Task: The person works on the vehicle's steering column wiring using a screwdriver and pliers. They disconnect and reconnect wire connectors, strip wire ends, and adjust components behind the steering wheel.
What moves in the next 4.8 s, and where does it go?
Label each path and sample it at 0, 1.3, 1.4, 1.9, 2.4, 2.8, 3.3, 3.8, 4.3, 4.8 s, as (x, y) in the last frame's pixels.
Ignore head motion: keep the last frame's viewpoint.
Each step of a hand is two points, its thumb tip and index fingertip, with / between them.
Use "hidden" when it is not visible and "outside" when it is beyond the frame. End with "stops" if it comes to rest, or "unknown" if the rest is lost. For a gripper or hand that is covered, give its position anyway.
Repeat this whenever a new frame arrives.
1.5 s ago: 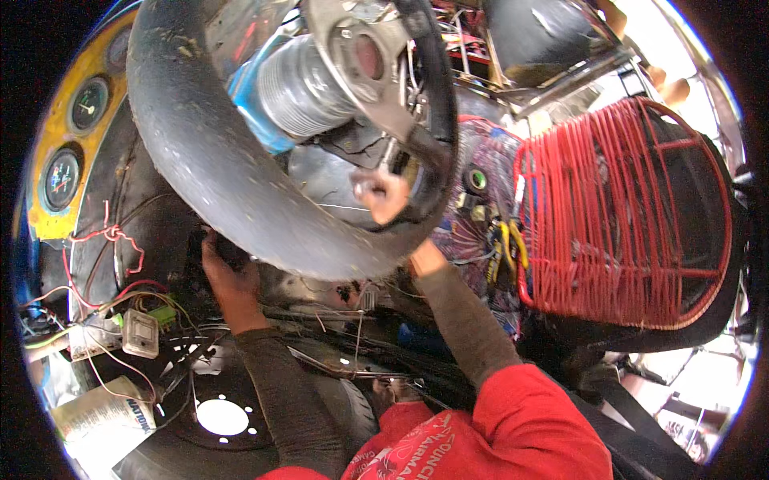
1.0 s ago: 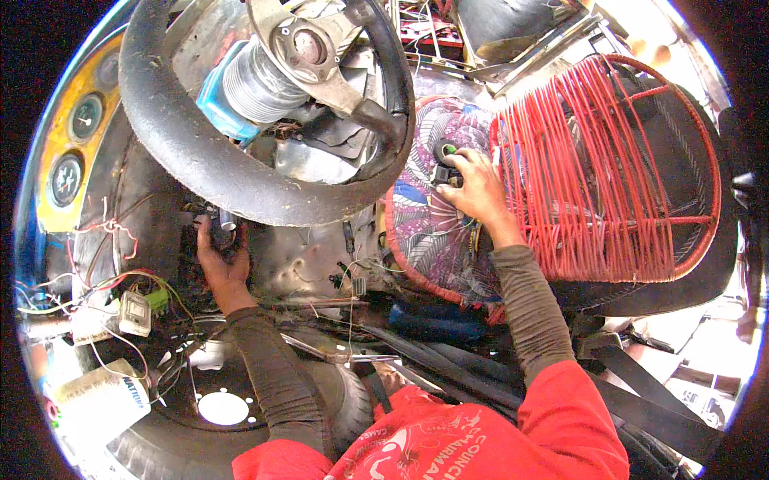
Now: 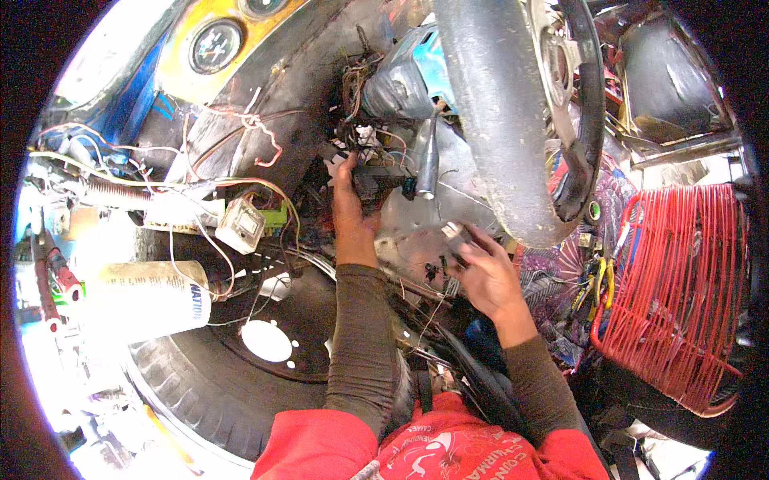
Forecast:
yellow-handled needle-nose pliers: (603, 278) (603, 278) (603, 278) (603, 278) (603, 278) (603, 278) (601, 274) (599, 270) (597, 267) (535, 283)
small black cube relay: (454, 233) (398, 205) (396, 204) (390, 201) (386, 199) hidden hidden hidden hidden hidden
black relay socket block: (380, 181) (388, 182) (392, 179) (388, 182) (386, 182) (381, 186) (374, 190) (369, 174) (343, 185) (358, 175)
left hand: (345, 157)/(360, 155) (354, 157)/(369, 162) (358, 161)/(373, 165) (365, 164)/(373, 176) (364, 169)/(374, 178) (364, 168)/(376, 175) (375, 189)/(362, 181) (342, 187)/(353, 175) (314, 170)/(328, 157) (327, 160)/(336, 150)
right hand: (468, 245)/(459, 222) (389, 200)/(398, 187) (392, 202)/(404, 185) (400, 210)/(402, 192) (397, 207)/(395, 178) (399, 208)/(386, 169) (387, 204)/(381, 166) (596, 263)/(605, 248) (587, 269)/(604, 265) (539, 295)/(549, 285)

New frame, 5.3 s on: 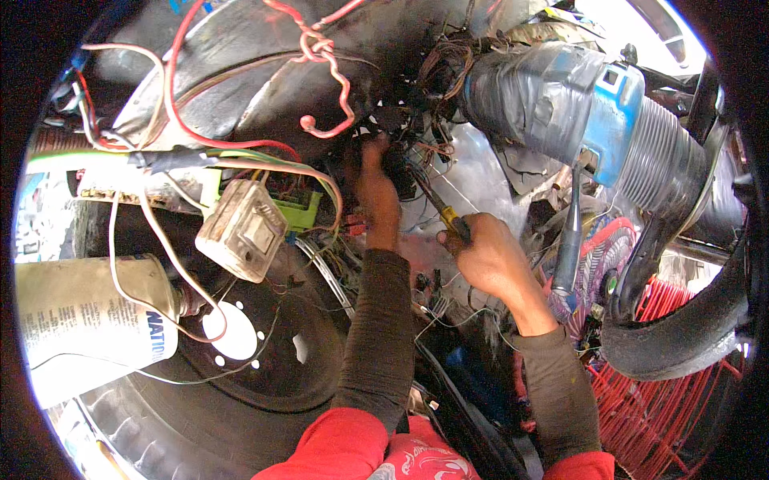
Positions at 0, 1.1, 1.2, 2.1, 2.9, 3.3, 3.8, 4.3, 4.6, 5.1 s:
yellow-handled needle-nose pliers: (448, 215) (454, 216) (455, 217) (456, 218) (458, 214) (466, 216) (470, 225) stops
left hand: (380, 144)/(382, 140) (368, 144)/(380, 138) (370, 144)/(381, 138) (398, 143)/(400, 135) (373, 132)/(394, 128) (382, 131)/(396, 126) (378, 128)/(394, 124) (373, 125)/(393, 121) (375, 124)/(392, 120) (379, 124)/(397, 122)
right hand: (444, 236)/(463, 240) (448, 239)/(467, 244) (448, 239)/(466, 244) (455, 240)/(473, 254) (458, 230)/(471, 228) (468, 233)/(480, 222) (459, 239)/(471, 244) (453, 239)/(467, 242) (458, 232)/(471, 240) (459, 231)/(475, 241)

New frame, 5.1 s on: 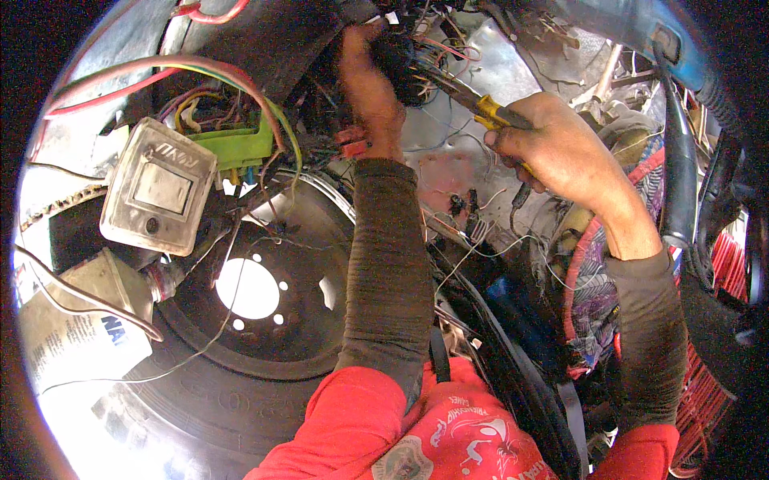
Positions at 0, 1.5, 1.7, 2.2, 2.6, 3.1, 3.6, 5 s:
yellow-handled needle-nose pliers: (487, 108) (480, 112) (475, 113) (473, 118) (478, 116) (485, 108) (488, 100) (575, 283)
black relay socket block: (399, 62) (401, 56) (396, 55) (397, 57) (400, 55) (393, 75) (387, 74) (408, 78)
thin blue wire with brass terminal: (447, 120) (442, 129) (440, 130) (437, 132) (441, 129) (441, 123) (445, 122) (515, 247)
left hand: (367, 32)/(389, 27) (343, 23)/(382, 14) (342, 22)/(380, 13) (351, 18)/(375, 9) (359, 19)/(369, 10) (359, 50)/(357, 33) (378, 72)/(355, 55) (424, 92)/(384, 78)
right hand: (486, 142)/(508, 154) (486, 136)/(508, 155) (480, 140)/(504, 163) (478, 137)/(501, 159) (487, 139)/(509, 163) (493, 132)/(515, 147) (505, 125)/(524, 138) (579, 315)/(557, 312)

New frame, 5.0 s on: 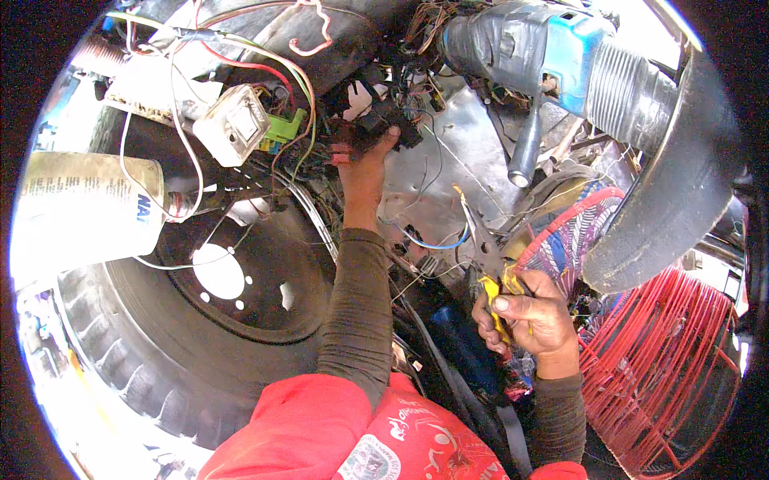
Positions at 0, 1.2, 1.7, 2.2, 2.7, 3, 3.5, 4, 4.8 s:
yellow-handled needle-nose pliers: (496, 276) (516, 264) (525, 259) (521, 255) (515, 252) (497, 211) (455, 160) (458, 153) (441, 141)
black relay socket block: (389, 122) (399, 125) (399, 125) (399, 125) (399, 125) (399, 125) (375, 117) (376, 116) (379, 110)
thin blue wire with brass terminal: (447, 246) (484, 234) (488, 236) (483, 230) (478, 221) (442, 180) (403, 157) (418, 153) (399, 150)
left hand: (399, 136)/(371, 120) (476, 191)/(474, 206) (490, 197)/(481, 204) (486, 196)/(479, 200) (464, 179)/(468, 191) (403, 151)/(379, 147) (392, 130)/(362, 111) (389, 134)/(366, 106) (377, 108)/(374, 93)
right hand: (499, 298)/(484, 303) (511, 283)/(523, 277) (521, 280)/(531, 273) (523, 278)/(531, 267) (513, 271)/(524, 266) (498, 227)/(507, 223) (456, 173)/(473, 187) (465, 168)/(481, 175) (446, 155)/(466, 168)

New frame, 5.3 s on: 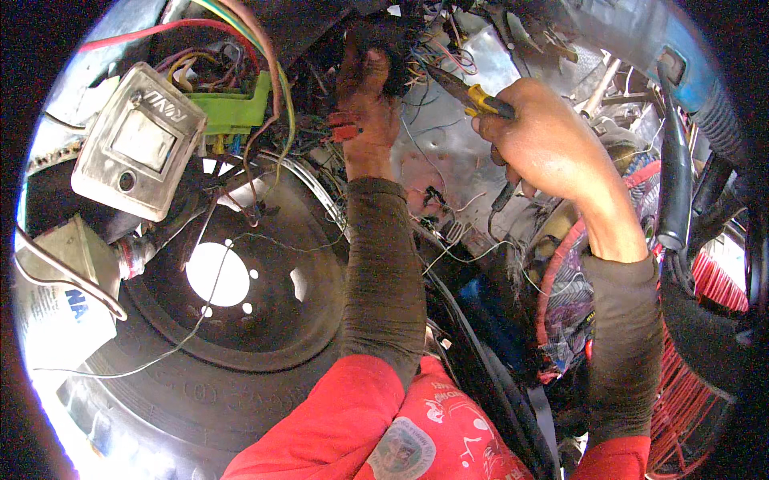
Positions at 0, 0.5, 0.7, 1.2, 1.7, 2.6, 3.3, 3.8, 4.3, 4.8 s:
yellow-handled needle-nose pliers: (475, 97) (473, 100) (481, 102) (484, 103) (485, 104) (490, 102) (493, 98) (493, 98) (489, 99) (475, 87)
black relay socket block: (392, 59) (392, 60) (392, 60) (396, 65) (402, 65) (407, 64) (413, 65) (414, 62) (414, 63) (390, 57)
thin blue wire with brass terminal: (417, 109) (420, 98) (419, 94) (421, 99) (422, 101) (423, 98) (423, 97) (425, 97) (425, 97) (411, 94)
left hand: (369, 46)/(366, 26) (379, 40)/(378, 34) (371, 40)/(380, 34) (375, 47)/(382, 36) (386, 55)/(387, 43) (392, 53)/(396, 53) (392, 54)/(400, 52) (394, 40)/(400, 37) (392, 41)/(397, 36) (373, 51)/(375, 46)
right hand: (482, 117)/(506, 137) (476, 121)/(496, 143) (480, 122)/(500, 142) (484, 123)/(504, 140) (485, 122)/(505, 145) (487, 123)/(510, 146) (491, 120)/(507, 137) (491, 117)/(509, 137) (486, 120)/(507, 142) (474, 106)/(495, 123)

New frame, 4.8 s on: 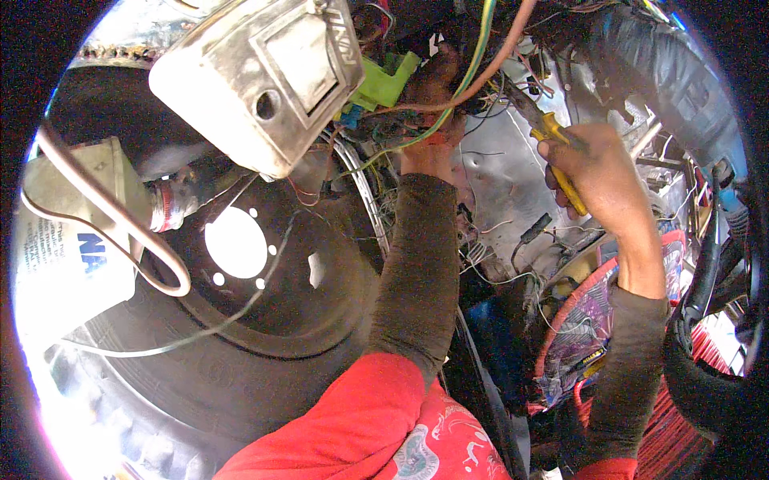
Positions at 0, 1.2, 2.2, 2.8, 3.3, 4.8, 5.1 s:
yellow-handled needle-nose pliers: (547, 128) (555, 135) (561, 142) (575, 161) (586, 169) (555, 120) (556, 122)
small black cube relay: hidden hidden hidden hidden hidden (466, 147) (487, 176)
black relay socket block: (473, 74) (480, 95) (485, 101) (499, 103) (492, 108) (492, 95) (494, 100)
thin blue wire with brass terminal: (485, 116) hidden hidden (520, 141) (523, 165) hidden hidden
left hand: (459, 63)/(455, 57) (462, 104)/(445, 90) (472, 117)/(449, 96) (507, 119)/(480, 83) (459, 119)/(453, 93) (462, 157)/(454, 116) (466, 183)/(480, 141)
right hand: (542, 146)/(555, 166) (552, 153)/(563, 173) (559, 163)/(562, 170) (575, 177)/(574, 185) (585, 186)/(585, 193) (520, 130)/(531, 117) (523, 127)/(525, 118)

